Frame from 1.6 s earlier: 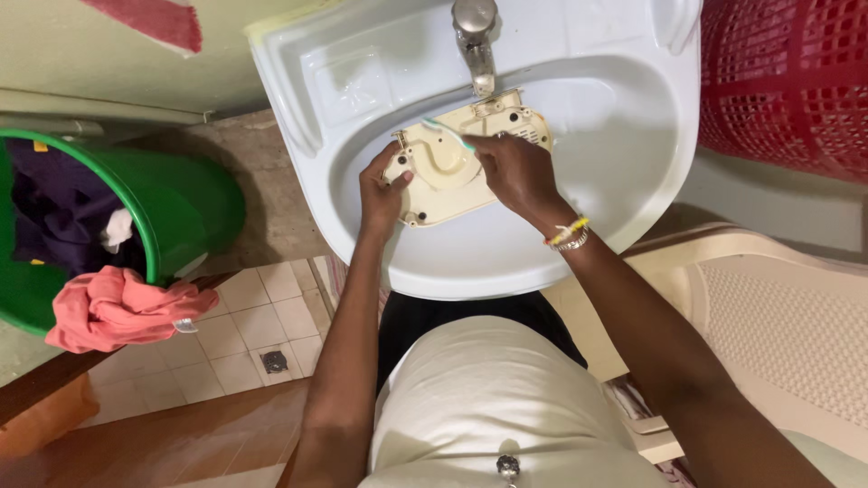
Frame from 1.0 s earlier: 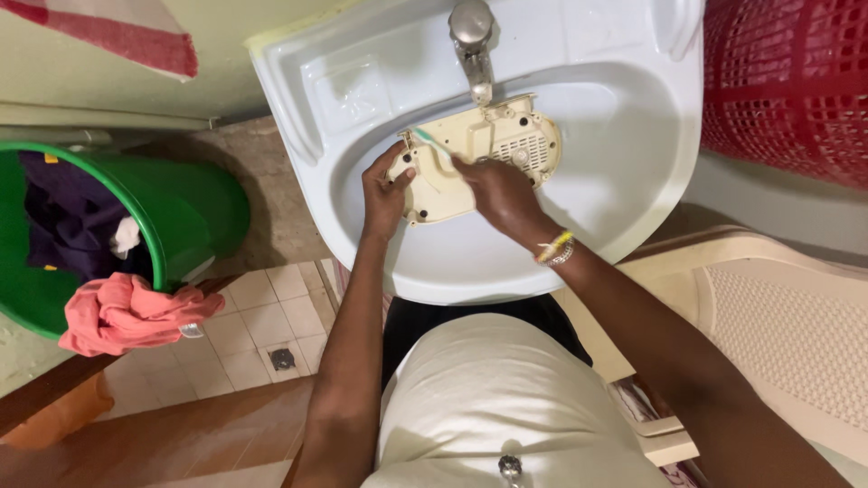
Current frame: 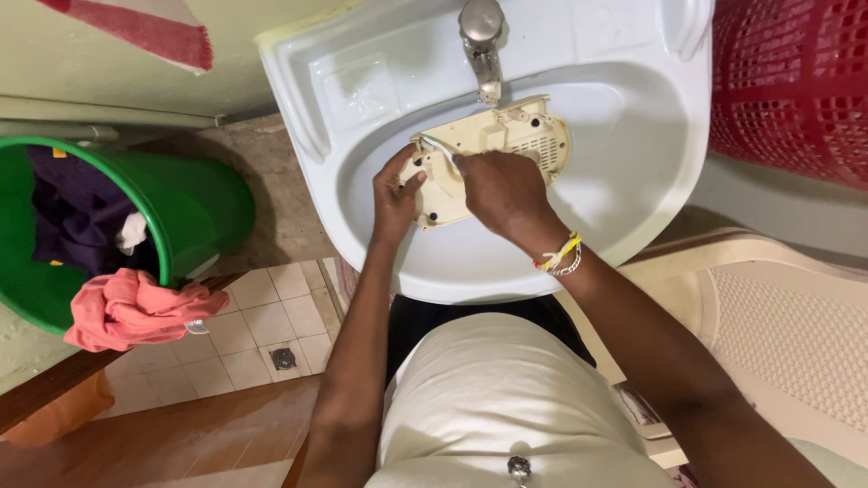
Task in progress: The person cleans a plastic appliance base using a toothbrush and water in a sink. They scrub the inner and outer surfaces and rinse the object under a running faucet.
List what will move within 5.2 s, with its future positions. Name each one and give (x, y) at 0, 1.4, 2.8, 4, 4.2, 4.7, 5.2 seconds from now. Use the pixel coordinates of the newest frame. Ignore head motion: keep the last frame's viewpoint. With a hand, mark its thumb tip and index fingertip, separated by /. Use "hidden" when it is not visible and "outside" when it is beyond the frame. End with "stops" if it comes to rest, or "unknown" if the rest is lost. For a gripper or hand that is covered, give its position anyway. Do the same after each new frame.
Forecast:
cream plastic appliance base: (484, 161) (479, 178) (485, 184) (481, 180) (481, 183) (483, 181) (476, 184)
green and white toothbrush: (458, 167) (498, 128) (494, 188) (469, 194) (463, 186) (462, 168) (473, 198)
left hand: (426, 174)/(416, 145) (427, 177)/(423, 150) (444, 206)/(443, 156) (442, 211)/(430, 154) (442, 216)/(413, 154) (445, 213)/(430, 153) (435, 209)/(411, 148)
right hand: (471, 170)/(459, 166) (510, 128)/(492, 123) (514, 210)/(493, 176) (485, 228)/(472, 183) (472, 218)/(464, 178) (474, 206)/(466, 165) (486, 226)/(469, 192)

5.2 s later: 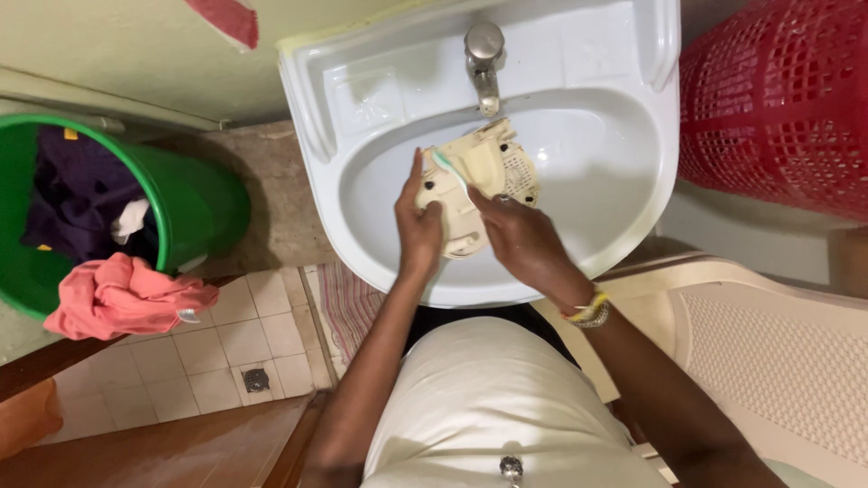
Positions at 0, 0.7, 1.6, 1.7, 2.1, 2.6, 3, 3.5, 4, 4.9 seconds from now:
cream plastic appliance base: (476, 184) (461, 189) (463, 189) (461, 190) (452, 195) (458, 197) (460, 204) stops
green and white toothbrush: (473, 197) (513, 158) (538, 161) (532, 185) (505, 177) (533, 163) (528, 140) (519, 171) (522, 181) (539, 184)
left hand: (436, 206)/(417, 148) (420, 199)/(399, 156) (418, 200)/(397, 158) (414, 198)/(393, 157) (407, 201)/(386, 165) (402, 201)/(388, 171) (407, 195)/(398, 163) (404, 197)/(392, 165) (409, 200)/(394, 167) (406, 206)/(396, 177)
right hand: (485, 223)/(470, 190) (530, 179)/(512, 152) (545, 176)/(542, 158) (533, 180)/(524, 171) (508, 181)/(500, 165) (541, 169)/(526, 161) (540, 137)/(527, 140) (523, 179)/(527, 179) (525, 194)/(524, 193) (546, 188)/(529, 175)

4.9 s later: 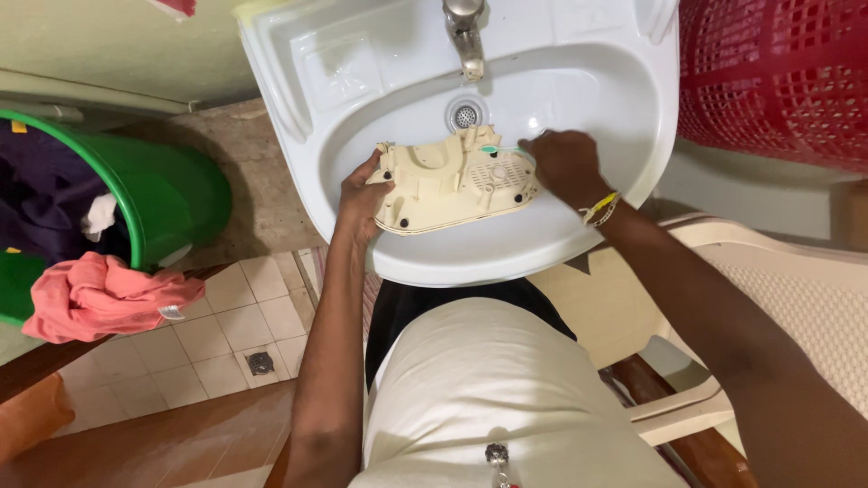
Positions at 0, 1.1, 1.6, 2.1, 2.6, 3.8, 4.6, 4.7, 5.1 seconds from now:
cream plastic appliance base: (452, 183) (449, 185) (450, 177) (445, 170) (440, 174) stops
green and white toothbrush: (530, 152) (497, 163) (509, 187) (544, 156) (524, 165) (497, 154) (509, 153) (520, 153) (521, 135)
left hand: (392, 184)/(380, 154) (393, 185)/(383, 152) (395, 177)/(380, 142) (389, 179)/(380, 160) (389, 198)/(368, 175) stops
right hand: (537, 156)/(519, 143) (499, 169)/(486, 165) (522, 187)/(501, 186) (556, 162)/(540, 148) (538, 180)/(522, 154) (515, 164)/(488, 142) (517, 165)/(503, 144) (526, 164)/(514, 148) (533, 136)/(512, 123)

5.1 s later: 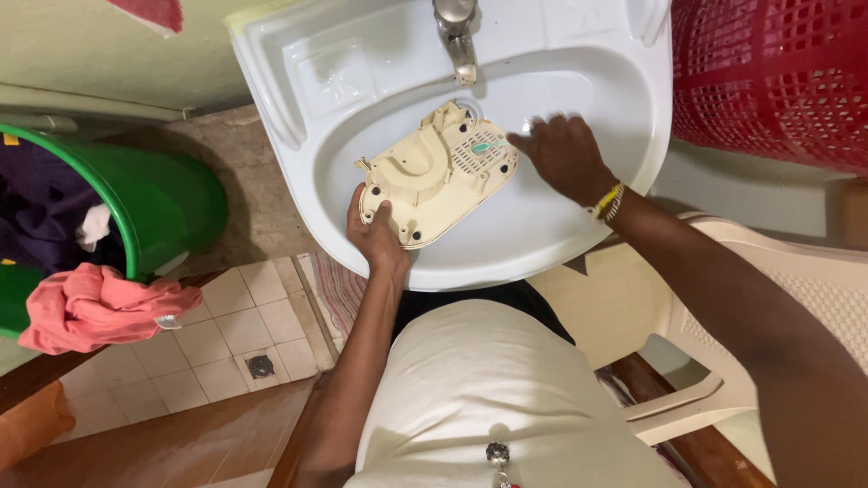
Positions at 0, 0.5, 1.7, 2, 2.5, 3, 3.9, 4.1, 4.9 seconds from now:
green and white toothbrush: (518, 144) (522, 169) (501, 165) (515, 159) (495, 179) (518, 189) (534, 196) (515, 207) (532, 179)
right hand: (529, 144)/(508, 132) (527, 173)/(520, 172) (518, 171)/(496, 161) (523, 173)/(509, 152) (502, 189)/(486, 169) (527, 200)/(514, 178) (537, 204)/(527, 186) (518, 222)/(507, 198) (536, 200)/(530, 165)

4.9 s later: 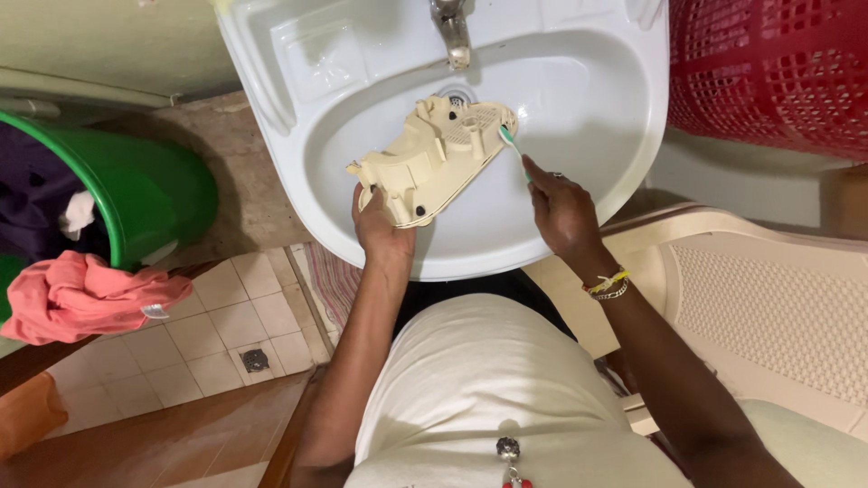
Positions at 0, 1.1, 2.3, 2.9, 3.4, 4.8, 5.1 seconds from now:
green and white toothbrush: (528, 168) (527, 169) (554, 185) (540, 178) (547, 172) (512, 199) (519, 197)
left hand: (377, 191)/(365, 178) (379, 198)/(370, 177) (363, 182)/(376, 156) (360, 181)/(374, 155) (363, 185)/(378, 158) (369, 177)/(381, 152) (366, 171)/(380, 149)
right hand: (532, 189)/(525, 153) (530, 187)/(523, 160) (516, 164)/(517, 133) (504, 155)/(499, 145) (505, 148)/(520, 162) (473, 183)/(462, 166) (483, 179)/(483, 171)

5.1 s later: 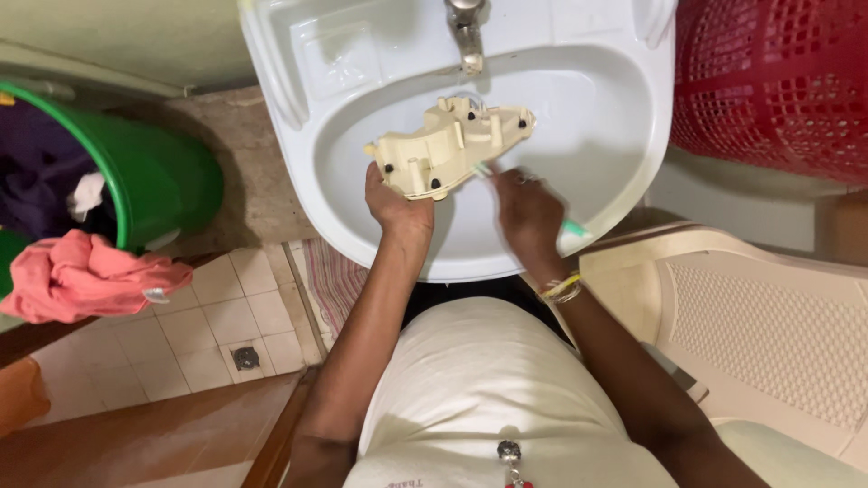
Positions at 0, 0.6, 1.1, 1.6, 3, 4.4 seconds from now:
cream plastic appliance base: (449, 146) (436, 147) (440, 141) (439, 138) (467, 149) (460, 170)
green and white toothbrush: (528, 199) (520, 217) (508, 213) (498, 195) (501, 193) (562, 160)
left hand: (377, 163)/(393, 141) (360, 131)/(398, 111) (355, 136)/(395, 112) (347, 135)/(395, 109) (461, 185)/(442, 127) (452, 236)/(477, 214)
right hand: (494, 179)/(494, 171) (490, 210)/(464, 193) (478, 208)/(455, 185) (471, 187)/(447, 159) (481, 182)/(452, 165) (540, 150)/(530, 151)

